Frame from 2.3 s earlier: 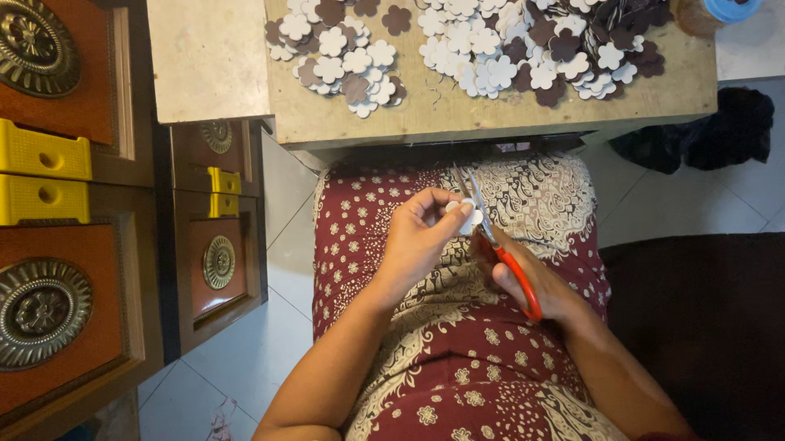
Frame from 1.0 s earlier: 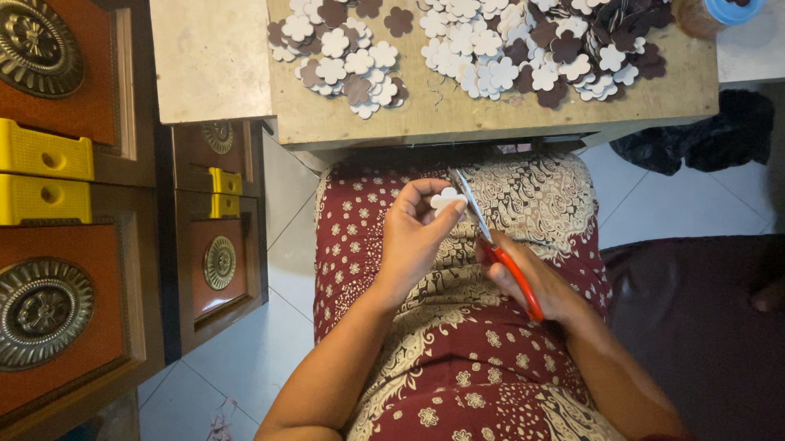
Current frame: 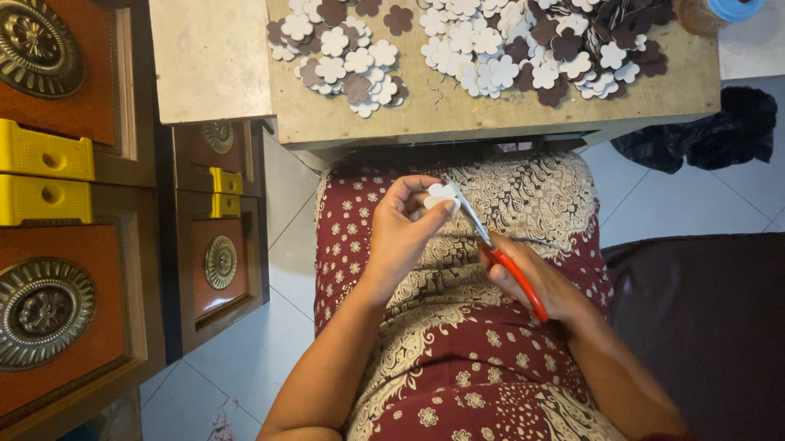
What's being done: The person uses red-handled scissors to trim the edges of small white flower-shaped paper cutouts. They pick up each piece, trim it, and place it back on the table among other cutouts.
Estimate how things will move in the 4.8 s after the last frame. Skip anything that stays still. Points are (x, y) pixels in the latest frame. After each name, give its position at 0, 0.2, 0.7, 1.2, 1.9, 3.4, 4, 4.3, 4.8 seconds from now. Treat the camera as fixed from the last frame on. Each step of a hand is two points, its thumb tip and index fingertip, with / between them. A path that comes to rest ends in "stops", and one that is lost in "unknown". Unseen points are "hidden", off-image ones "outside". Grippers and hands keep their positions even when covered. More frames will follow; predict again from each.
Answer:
red-handled scissors: (491, 247) (489, 248) (498, 222) (493, 208) (493, 203) (496, 241) stops
white and brown paper flower: (443, 198) (437, 196) (432, 179) (455, 139) (466, 128) (470, 207) (472, 207) (471, 207) (459, 210)
left hand: (447, 205)/(437, 185) (441, 200)/(435, 185) (409, 176)/(431, 175) (455, 145)/(453, 133) (465, 148)/(459, 124) (468, 199)/(464, 195) (468, 198)/(466, 195) (467, 198)/(466, 192) (457, 201)/(458, 197)
right hand: (501, 273)/(492, 274) (499, 273)/(491, 274) (513, 235)/(483, 251) (515, 207)/(485, 239) (510, 202)/(484, 233) (505, 272)/(473, 237) (503, 270)/(479, 244) (502, 269)/(483, 257) (499, 274)/(485, 259)

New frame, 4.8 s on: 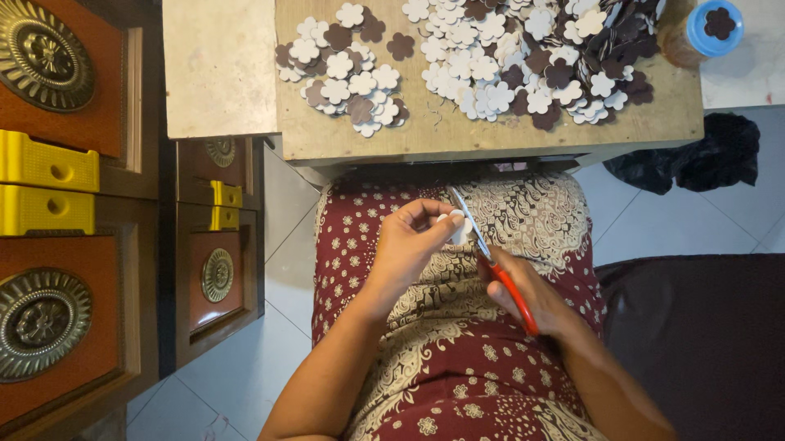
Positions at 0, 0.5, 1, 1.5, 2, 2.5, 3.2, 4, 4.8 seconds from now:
red-handled scissors: (489, 260) (488, 263) (487, 265) (487, 265) (487, 267) (494, 236) (488, 235) stops
white and brown paper flower: (456, 227) (451, 231) (449, 233) (448, 234) (443, 237) (435, 193) (447, 190) (433, 188) (457, 105)
left hand: (455, 218)/(455, 214) (448, 224)/(449, 218) (446, 225)/(447, 219) (447, 225)/(447, 220) (441, 226)/(440, 224) (434, 202)/(426, 181) (435, 199)/(432, 182) (408, 186)/(417, 168) (462, 114)/(460, 83)
right hand: (495, 290)/(482, 275) (491, 290)/(485, 248) (492, 293)/(475, 266) (489, 293)/(476, 275) (489, 295)/(492, 289) (509, 246)/(486, 269) (502, 242)/(480, 268) (504, 234)/(480, 265) (497, 234)/(483, 262)

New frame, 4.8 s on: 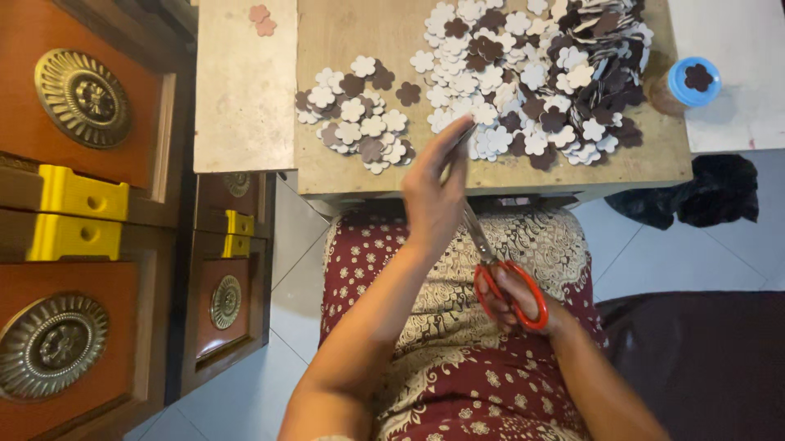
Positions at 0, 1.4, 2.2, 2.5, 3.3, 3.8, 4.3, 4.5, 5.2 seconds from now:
red-handled scissors: (491, 261) (476, 273) (487, 291) stops
white and brown paper flower: hidden (375, 166) (448, 243) (451, 244) (465, 257) (448, 234) (452, 236) (454, 238) (458, 241)
left hand: (465, 153)/(463, 126) (359, 167)/(366, 161) (449, 242)/(446, 226) (450, 241)/(445, 230) (452, 266)/(453, 268) (454, 245)/(445, 231) (454, 244)/(451, 231) (457, 245)/(455, 232) (460, 248)/(457, 237)
right hand: (500, 266)/(487, 293) (483, 280)/(475, 298) (482, 311)/(470, 291) (492, 308)/(472, 290) (492, 315)/(468, 296) (500, 315)/(469, 296) (494, 312)/(467, 296) stops

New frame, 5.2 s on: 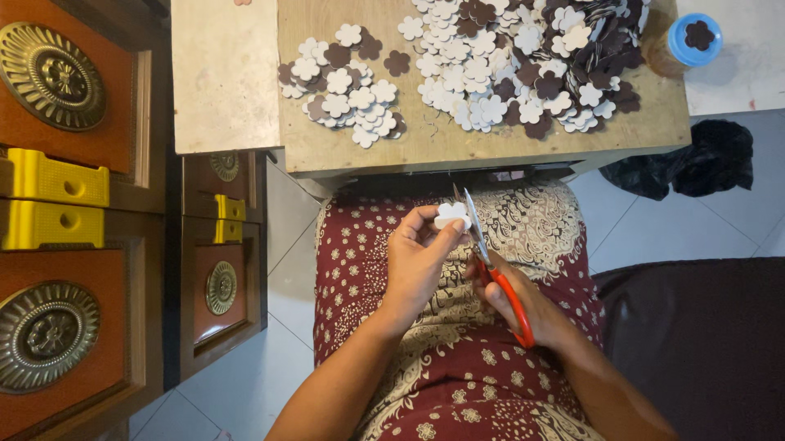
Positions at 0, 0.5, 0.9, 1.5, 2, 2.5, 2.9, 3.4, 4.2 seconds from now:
left hand: (455, 224)/(452, 213) (456, 231)/(453, 213) (447, 216)/(447, 208) (451, 219)/(448, 208) (453, 221)/(450, 211) (454, 222)/(451, 212) (453, 221)/(450, 209) (448, 219)/(443, 204) (433, 212)/(429, 199)
right hand: (490, 288)/(467, 270) (489, 282)/(469, 268) (487, 280)/(468, 267) (485, 280)/(467, 268) (484, 279)/(465, 268) (489, 283)/(474, 277) (492, 283)/(478, 280) (493, 287)/(482, 288) (489, 291)/(488, 296)

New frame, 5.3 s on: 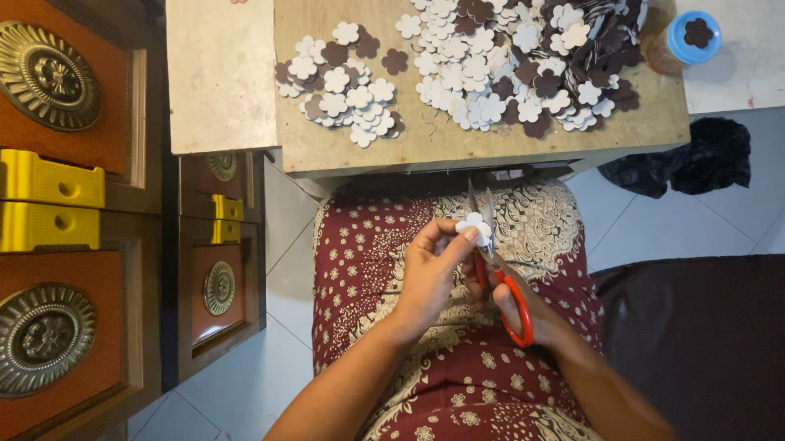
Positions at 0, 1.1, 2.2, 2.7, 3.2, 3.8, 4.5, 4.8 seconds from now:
white and brown paper flower: (473, 229) (475, 227) (450, 226) (455, 233) (457, 233) (453, 234) (438, 230) (444, 221)
left hand: (471, 234)/(470, 236) (471, 233)/(468, 234) (450, 221)/(449, 220) (459, 228)/(456, 224) (460, 229)/(458, 226) (458, 227)/(456, 224) (444, 227)/(441, 221) (451, 225)/(444, 212)
right hand: (506, 291)/(468, 269) (499, 290)/(472, 269) (495, 291)/(479, 289) (492, 292)/(466, 256) (493, 292)/(467, 259) (494, 292)/(469, 266) (493, 295)/(474, 285) (491, 289)/(474, 284)

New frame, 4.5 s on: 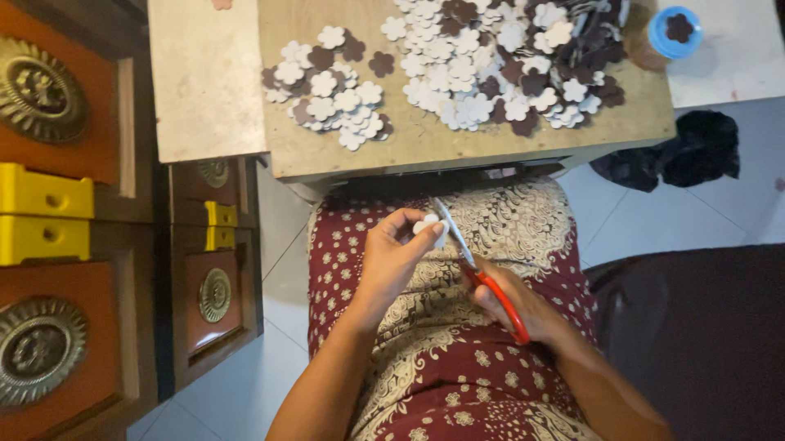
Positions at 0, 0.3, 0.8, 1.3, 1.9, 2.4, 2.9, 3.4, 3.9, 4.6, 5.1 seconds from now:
white and brown paper flower: (430, 230) (437, 221) (441, 224) (435, 219) (435, 219) (440, 224) (442, 227) (441, 225) (439, 224) (445, 222) (448, 228)
right hand: (487, 293)/(469, 284) (485, 288)/(469, 283) (485, 289)/(463, 274) (486, 291)/(474, 290) (482, 292)/(464, 280) (485, 289)/(460, 271) (483, 288)/(465, 265) (488, 290)/(471, 281) (486, 291)/(472, 289) (493, 282)/(463, 276) (487, 283)/(459, 268)

